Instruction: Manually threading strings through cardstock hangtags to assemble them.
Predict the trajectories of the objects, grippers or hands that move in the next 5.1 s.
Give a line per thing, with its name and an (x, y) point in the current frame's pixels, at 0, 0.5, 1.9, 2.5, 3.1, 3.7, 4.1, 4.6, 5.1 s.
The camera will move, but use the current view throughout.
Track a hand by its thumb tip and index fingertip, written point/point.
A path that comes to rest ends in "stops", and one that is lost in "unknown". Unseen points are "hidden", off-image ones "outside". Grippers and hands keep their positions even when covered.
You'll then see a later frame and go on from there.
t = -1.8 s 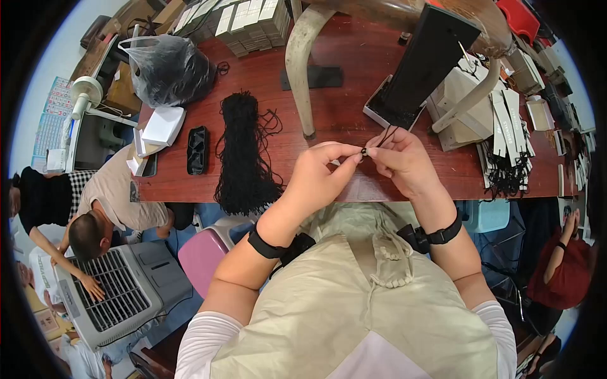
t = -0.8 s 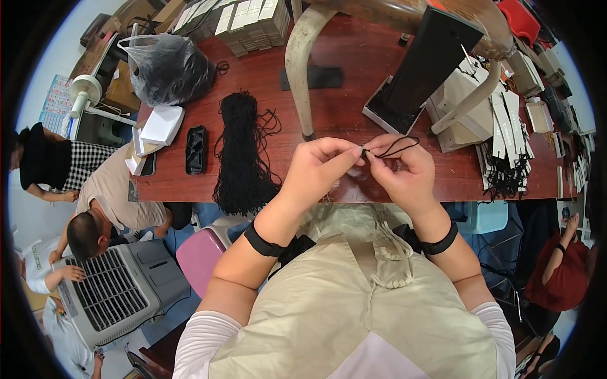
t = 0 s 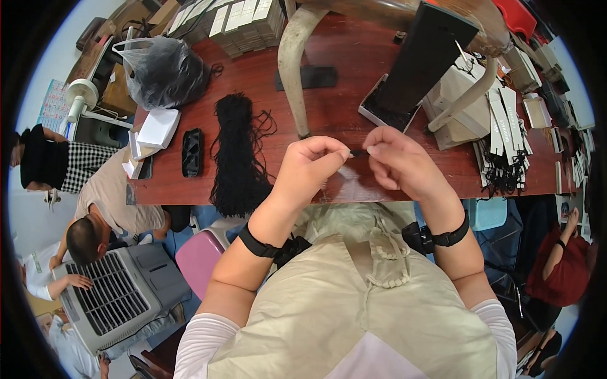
black string loop: (358, 153) (361, 157) (350, 162) (359, 139) (424, 67) (390, 80) (377, 80) (367, 83) (389, 119)
gray cardstock hangtag: hidden hidden hidden (436, 104) (421, 84) (425, 79) (427, 83) (452, 97) (439, 100)
black cardstock hangtag: (425, 60) (425, 60) (425, 60) (425, 60) (410, 70) (393, 82) (392, 86) (416, 121) (436, 92)
left hand: (341, 158)/(347, 154) (346, 158)/(352, 158) (346, 155)/(346, 170) (353, 142)/(357, 148) (417, 75)/(416, 79) (381, 93)/(372, 64) (381, 99)/(375, 81) (376, 94)/(370, 66) (371, 123)/(369, 130)
right hand: (372, 153)/(365, 149) (368, 160)/(363, 159) (460, 137)/(469, 114) (467, 131)/(468, 115) (436, 114)/(441, 100) (403, 95)/(431, 85) (401, 107)/(427, 91) (438, 153)/(436, 107) (434, 133)/(436, 82)

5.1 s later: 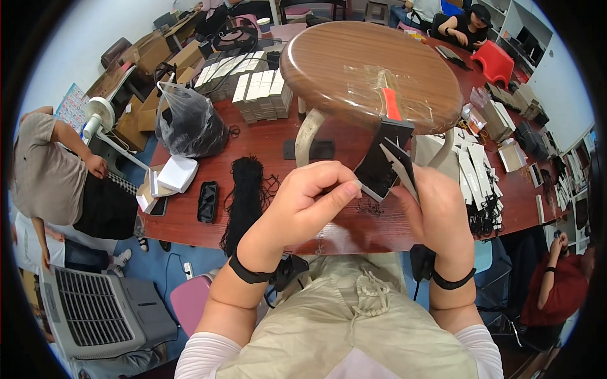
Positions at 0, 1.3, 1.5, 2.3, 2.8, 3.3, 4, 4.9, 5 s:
black string loop: (365, 186) (388, 187) (386, 188) (399, 194) (371, 191) (367, 203) (361, 208) (370, 221) (378, 226)
gray cardstock hangtag: (400, 171) (371, 226) (369, 220) (366, 213) (361, 221) (356, 218) (349, 215) (360, 222) (352, 229)
black cardstock hangtag: (403, 163) (376, 220) (373, 225) (369, 219) hidden hidden (355, 216) hidden hidden
left hand: (354, 189)/(353, 193) (359, 213)/(364, 207) (360, 210)/(366, 200) (361, 205)/(362, 198) (364, 199)/(365, 190) (362, 202)/(364, 181) (358, 225)/(358, 197) (352, 233)/(362, 210) (347, 235)/(355, 208)
right hand: (398, 193)/(397, 159) (429, 156)/(414, 165) (428, 162)/(413, 171) (421, 177)/(403, 164) (370, 201)/(363, 185) (371, 201)/(369, 201) (379, 199)/(372, 193) (359, 231)/(364, 231) (373, 234)/(378, 232)

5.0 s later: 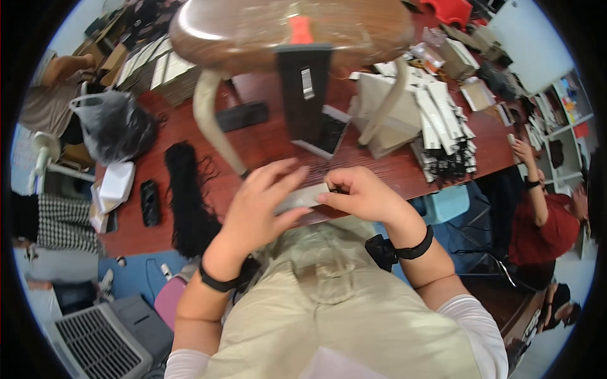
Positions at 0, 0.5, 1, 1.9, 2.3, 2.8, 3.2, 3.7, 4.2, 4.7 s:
black string loop: hidden hidden hidden (297, 179) (293, 173) (275, 197) (320, 188) (287, 205) (295, 175) (292, 183)
left hand: (299, 206)/(300, 174) (248, 186)/(242, 180) (221, 176)/(215, 177) (241, 233)/(255, 222) (274, 177)/(281, 174) (247, 166)/(258, 164) (263, 164)/(286, 192) (267, 153)/(276, 158) (288, 171)/(283, 151) (289, 178)/(281, 160)
right hand: (330, 199)/(336, 194) (468, 122)/(476, 115) (335, 170)/(336, 167) (358, 135)/(348, 130) (306, 165)/(310, 143) (313, 186)/(308, 166) (312, 174)/(310, 154) (309, 243)/(299, 233) (296, 179)/(307, 165) (301, 174)/(291, 168)

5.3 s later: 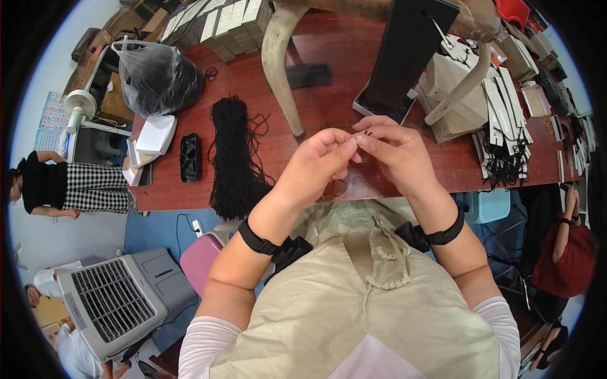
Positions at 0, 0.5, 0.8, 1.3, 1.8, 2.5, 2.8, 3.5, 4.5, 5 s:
black string loop: (345, 163) (331, 152) (333, 154) (339, 160) (345, 157) (356, 156) (360, 177) (388, 151) (372, 139) (388, 155)
small black safety pin: hidden hidden (366, 147) (363, 152) (355, 154) (359, 156) hidden hidden hidden hidden
left hand: (351, 145)/(353, 141) (334, 143)/(338, 143) (335, 147)/(339, 146) (342, 151)/(344, 149) (341, 150)/(346, 149) (350, 158)/(353, 158) (349, 174)/(346, 178) (353, 156)/(355, 154) (349, 155)/(351, 150) (345, 149)/(349, 146)
right hand: (364, 139)/(357, 134) (375, 148)/(378, 145) (371, 147)/(375, 142) (367, 145)/(372, 135) (359, 154)/(365, 143) (365, 151)/(359, 147) (373, 169)/(370, 163) (367, 158)/(366, 151) (365, 147)/(371, 142) (364, 155)/(368, 149)

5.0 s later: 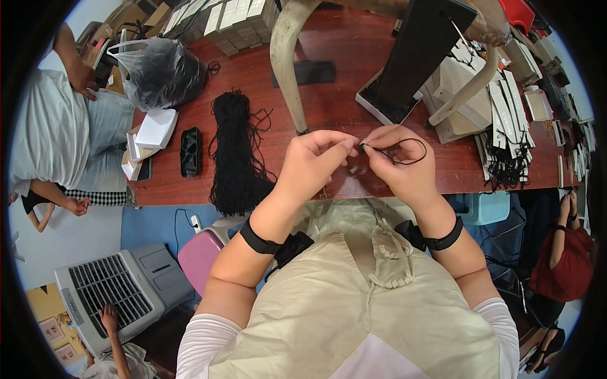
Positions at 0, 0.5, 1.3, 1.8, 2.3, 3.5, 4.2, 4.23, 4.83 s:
black string loop: (393, 154) (390, 141) (359, 150) (363, 155) (341, 160) (354, 154) (404, 133) (421, 126) (388, 65)
gray cardstock hangtag: hidden hidden hidden hidden hidden (469, 106) (430, 77) (427, 72) (427, 70)
black cardstock hangtag: (427, 53) (427, 53) (427, 53) (427, 53) (427, 53) (427, 53) (427, 53) (427, 53) (401, 46)
left hand: (350, 146)/(354, 144) (349, 153)/(353, 150) (344, 153)/(347, 151) (348, 157)/(350, 158) (338, 160)/(337, 166) (348, 158)/(353, 169) (384, 139)/(390, 140) (393, 133)/(400, 132) (363, 85)/(367, 90)
right hand: (369, 153)/(374, 147) (373, 148)/(376, 142) (369, 155)/(369, 152) (368, 156)/(365, 155) (397, 133)/(395, 133) (466, 119)/(471, 113) (452, 99)/(457, 92) (450, 94)/(454, 87) (404, 82)/(441, 63)

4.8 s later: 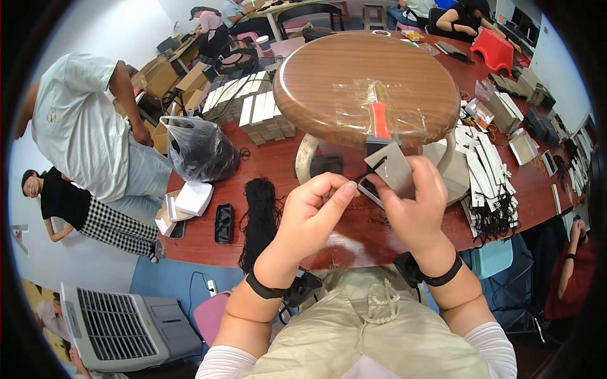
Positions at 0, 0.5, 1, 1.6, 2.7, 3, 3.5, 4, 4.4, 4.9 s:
black string loop: (365, 174) (358, 189) (361, 188) (358, 198) (377, 188) (389, 196) (363, 207) (362, 207) (358, 220) (361, 234)
gray cardstock hangtag: (393, 171) (400, 177) (404, 178) (393, 189) (361, 210) (364, 220) (354, 213) (350, 243) (351, 231) (350, 237)
black cardstock hangtag: (377, 156) (378, 185) (377, 185) (399, 185) (369, 207) (375, 216) (364, 214) (360, 223) (357, 228) (355, 235)
left hand: (350, 190)/(354, 191) (364, 202)/(362, 193) (362, 203)/(354, 194) (350, 209)/(350, 208) (358, 222)/(357, 225) (349, 222)/(357, 224) (336, 221)/(335, 215) (350, 234)/(346, 206) (357, 241)/(358, 208) (355, 249)/(358, 218)
right hand: (379, 181)/(401, 165) (395, 205)/(415, 196) (399, 201)/(420, 195) (395, 219)/(392, 189) (389, 189)/(388, 188) (418, 199)/(393, 174) (394, 204)/(375, 183) (361, 208)/(355, 206) (368, 209)/(362, 200) (365, 234)/(368, 239)

